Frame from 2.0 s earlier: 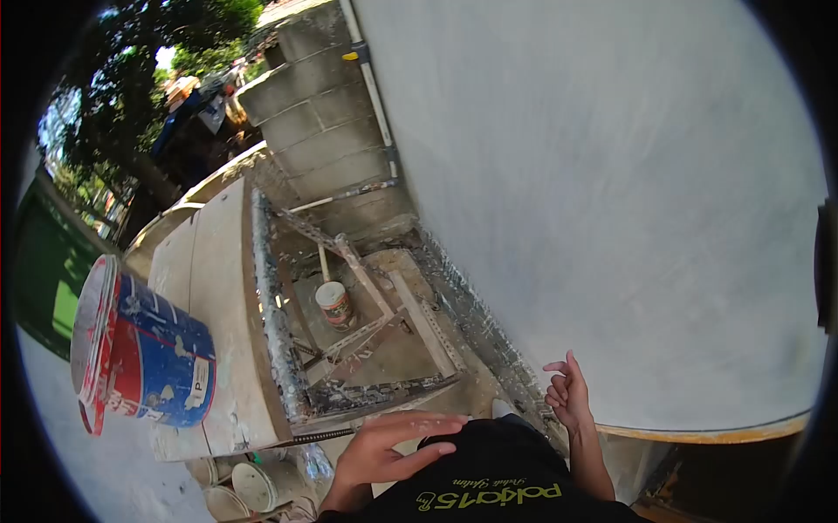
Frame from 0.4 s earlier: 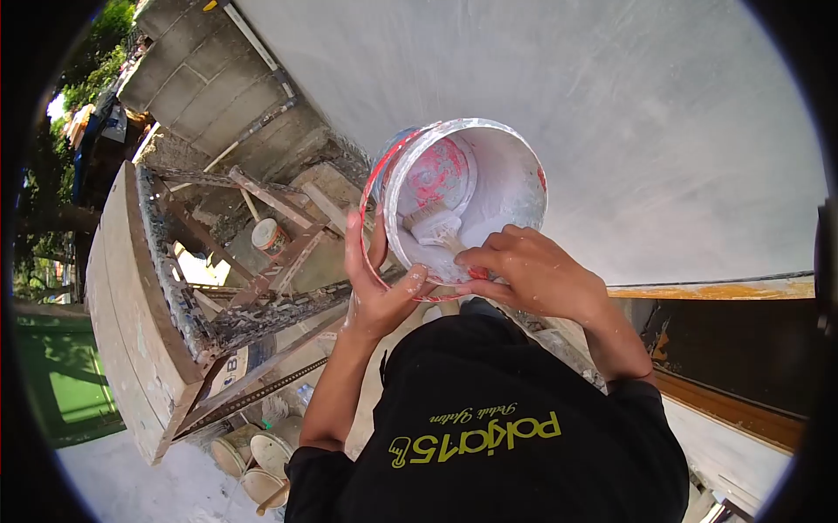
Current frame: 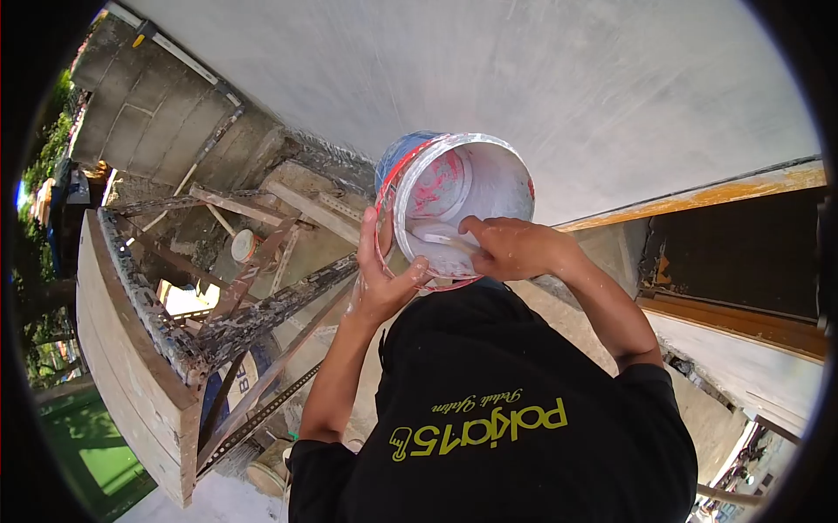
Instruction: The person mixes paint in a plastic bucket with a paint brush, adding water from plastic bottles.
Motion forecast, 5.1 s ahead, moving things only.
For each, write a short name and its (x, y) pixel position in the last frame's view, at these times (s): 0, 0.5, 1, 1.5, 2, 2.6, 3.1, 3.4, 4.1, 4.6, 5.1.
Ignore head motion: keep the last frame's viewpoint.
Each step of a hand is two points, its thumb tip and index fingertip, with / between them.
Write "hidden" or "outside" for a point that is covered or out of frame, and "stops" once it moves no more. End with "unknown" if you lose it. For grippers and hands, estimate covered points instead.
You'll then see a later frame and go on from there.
blue and red plastic paint bucket: (456, 207) (469, 229) (461, 238) (459, 258) (471, 322) (487, 432) (442, 393) (451, 398) (459, 411) stops
paint brush with red-tipped handle: (452, 241) (474, 207) (476, 219) (464, 271) (495, 353) (504, 442) (457, 452) (461, 417) (440, 423) (459, 412) (498, 466)
left hand: (429, 263)/(425, 251) (432, 278)/(428, 273) (425, 286)/(421, 281) (424, 302)/(418, 301) (438, 375)/(424, 373) (441, 451)/(442, 409) (400, 409)/(404, 374) (409, 412)/(412, 390) (416, 425)/(429, 397) (418, 433)/(427, 413) (415, 427)/(419, 408)
right hand: (468, 257)/(473, 240) (492, 238)/(497, 226) (493, 252)/(497, 237) (483, 297)/(485, 281) (502, 370)/(518, 363) (503, 447)/(513, 440) (447, 459)/(458, 453) (446, 425)/(450, 419) (433, 432)/(437, 426) (446, 426)/(452, 418) (492, 478)/(505, 466)

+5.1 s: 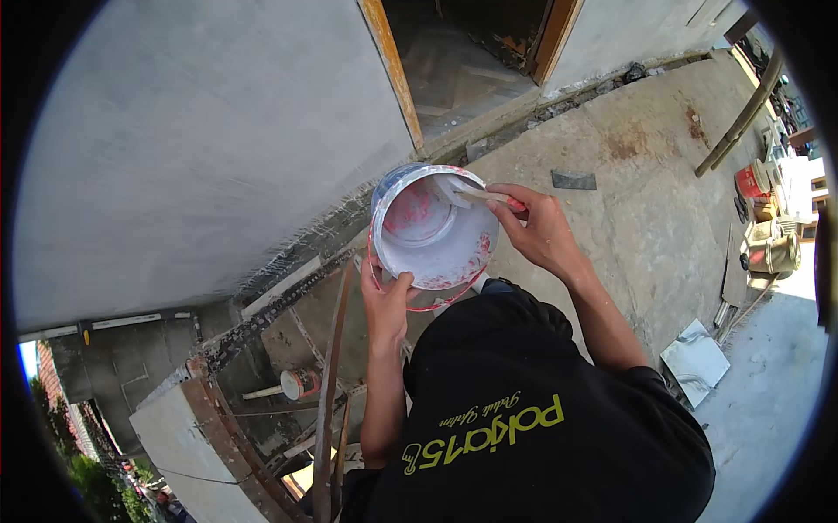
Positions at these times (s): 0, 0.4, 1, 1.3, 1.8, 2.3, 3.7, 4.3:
blue and red plastic paint bucket: (432, 226) (436, 223) (428, 228) (424, 227) (427, 226) (442, 247) (507, 393) (517, 404)
paint brush with red-tipped handle: (478, 195) (432, 203) (450, 203) (456, 201) (456, 208) (472, 243) (507, 409) (520, 421)
left hand: (408, 271)/(390, 255) (403, 269)/(390, 249) (407, 271)/(387, 253) (408, 273)/(387, 256) (426, 281)/(400, 266) (439, 298)/(420, 295) (519, 427)/(502, 432) (515, 441)/(513, 436)
right hand: (491, 209)/(487, 191) (451, 233)/(440, 221) (474, 218)/(466, 203) (483, 213)/(475, 195) (486, 216)/(474, 201) (495, 253)/(480, 245) (522, 411)/(513, 404) (534, 410)/(528, 402)

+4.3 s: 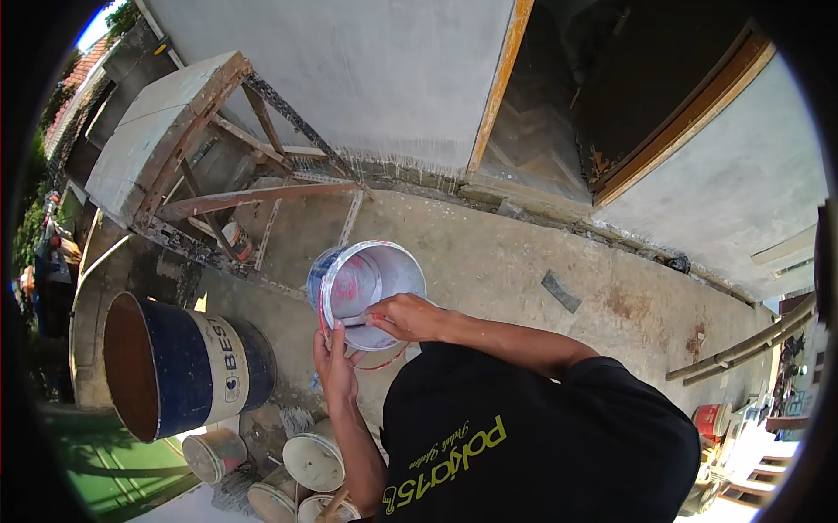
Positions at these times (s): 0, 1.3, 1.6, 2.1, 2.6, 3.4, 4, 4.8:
blue and red plastic paint bucket: (368, 293) (351, 319) (354, 319) (348, 313) (350, 312) (361, 310) (366, 308) (363, 303)
paint brush with red-tipped handle: (356, 320) (366, 333) (353, 292) (357, 316) (350, 322) (349, 311) (356, 292) (355, 309)
left hand: (336, 324)/(339, 325) (339, 344)/(344, 346) (322, 351)/(332, 340) (323, 346)/(332, 341) (327, 346)/(333, 340) (321, 345)/(333, 338) (331, 342)/(340, 335) (330, 339)/(338, 331)
right hand: (375, 320)/(376, 314) (379, 327)/(374, 317) (370, 296)/(366, 283) (389, 322)/(378, 310) (367, 333)/(361, 317) (368, 317)/(366, 307) (376, 305)/(370, 292) (372, 318)/(374, 309)

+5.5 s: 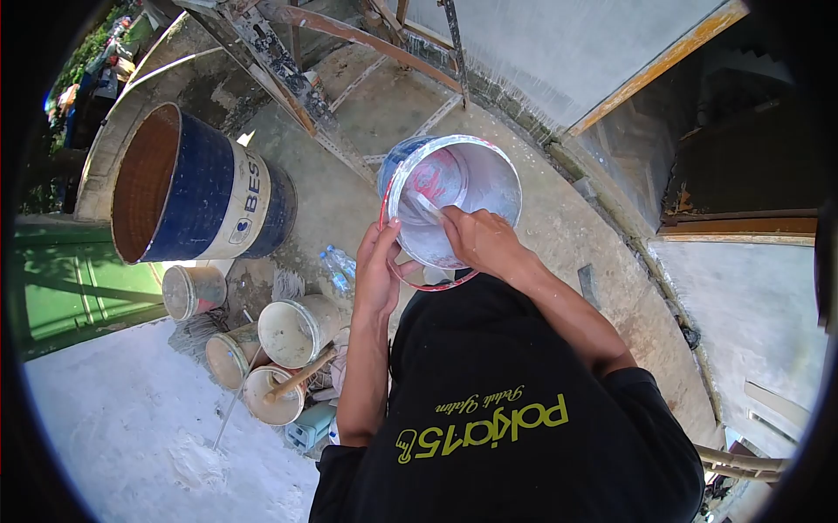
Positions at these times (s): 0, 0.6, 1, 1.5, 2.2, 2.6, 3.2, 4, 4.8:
blue and red plastic paint bucket: (450, 200) (446, 201) (448, 201) (449, 204) (441, 203) (439, 200) (438, 200) (412, 209) (322, 245)
paint brush with red-tipped handle: (432, 209) (432, 210) (444, 194) (446, 183) (452, 188) (423, 208) (425, 210) (430, 192) (361, 223)
left hand: (392, 220)/(404, 218) (397, 227)/(406, 222) (390, 225)/(404, 215) (383, 221)/(401, 215) (367, 221)/(386, 210) (371, 220)/(388, 209) (375, 223)/(390, 213) (349, 239)/(362, 230) (313, 281)/(303, 283)
right hand: (450, 223)/(451, 214) (453, 220)/(451, 212) (463, 215)/(464, 205) (460, 210)/(463, 201) (466, 201)/(470, 194) (440, 221)/(443, 212) (445, 222)/(441, 208) (447, 204)/(453, 198) (327, 230)/(332, 217)

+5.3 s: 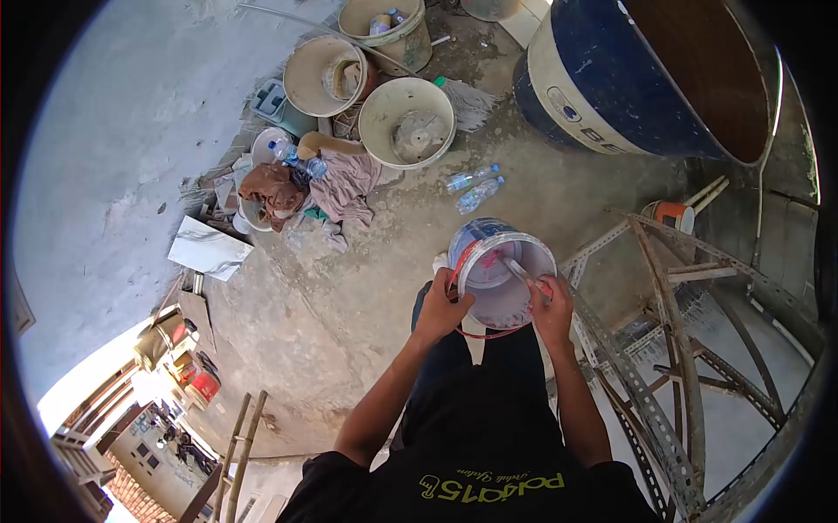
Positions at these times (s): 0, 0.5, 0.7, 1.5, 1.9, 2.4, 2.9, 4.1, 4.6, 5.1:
blue and red plastic paint bucket: (501, 272) (459, 254) (451, 245) (445, 226) (423, 209) stops
paint brush with red-tipped handle: (520, 272) (477, 251) (468, 232) (463, 219) (442, 207) (419, 202) stops
large clear plastic water bottle: (304, 162) (304, 162) (304, 162) (304, 162) (304, 162) (304, 162) (304, 162) (307, 177) (375, 239) (394, 260)
blue bottle cap: (272, 145) (272, 145) (272, 145) (272, 145) (272, 145) (272, 145) (272, 145) (282, 175) (336, 221) (369, 238)
left hand: (470, 295)/(458, 279) (441, 267)/(428, 262) (437, 257)/(426, 253) (426, 226)/(420, 218) (404, 208)/(396, 196) (388, 252)/(383, 250) (334, 226)/(330, 228) (308, 179)/(288, 169) (362, 256)/(357, 221) (387, 275)/(389, 242)
right hand: (530, 284)/(541, 278) (481, 255)/(488, 245) (491, 234)/(499, 227) (490, 211)/(493, 210) (495, 235)/(498, 234) (500, 252)/(504, 256) (448, 259)/(460, 264) (333, 226)/(339, 225) (344, 227)/(361, 226) (393, 250)/(398, 240)

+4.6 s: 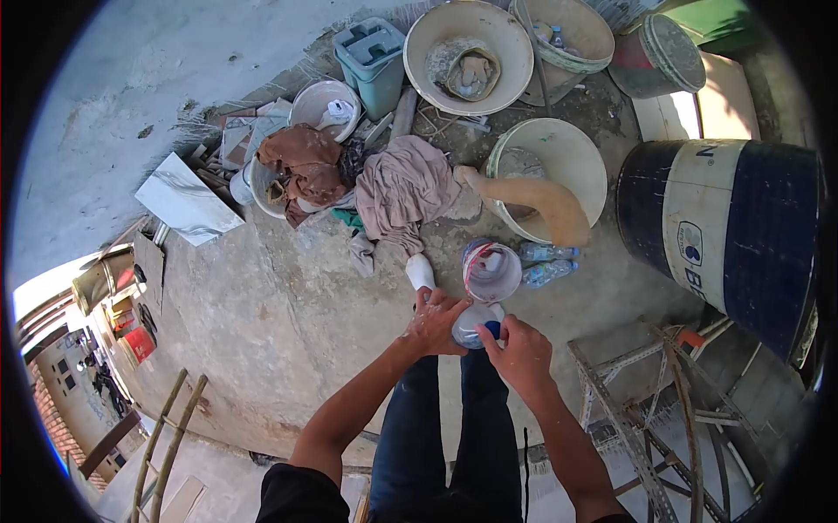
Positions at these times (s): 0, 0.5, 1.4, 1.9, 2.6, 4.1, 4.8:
large clear plastic water bottle: (469, 323) (477, 350) (449, 340) (448, 335) (448, 334) (454, 327) (469, 319)
blue bottle cap: (491, 331) (530, 372) (548, 369) (546, 370) (543, 369) (544, 368) (542, 349)
left hand: (460, 352)/(469, 301) (480, 380)/(493, 338) (463, 365)/(463, 326) (468, 357)/(463, 321) (470, 354)/(462, 320) (480, 347)/(468, 313) (475, 346)/(477, 303)
right hand: (481, 329)/(506, 337) (521, 370)/(529, 358) (540, 367)/(547, 350) (538, 370)/(544, 354) (534, 370)/(541, 354) (534, 370)/(542, 354) (531, 349)/(536, 330)

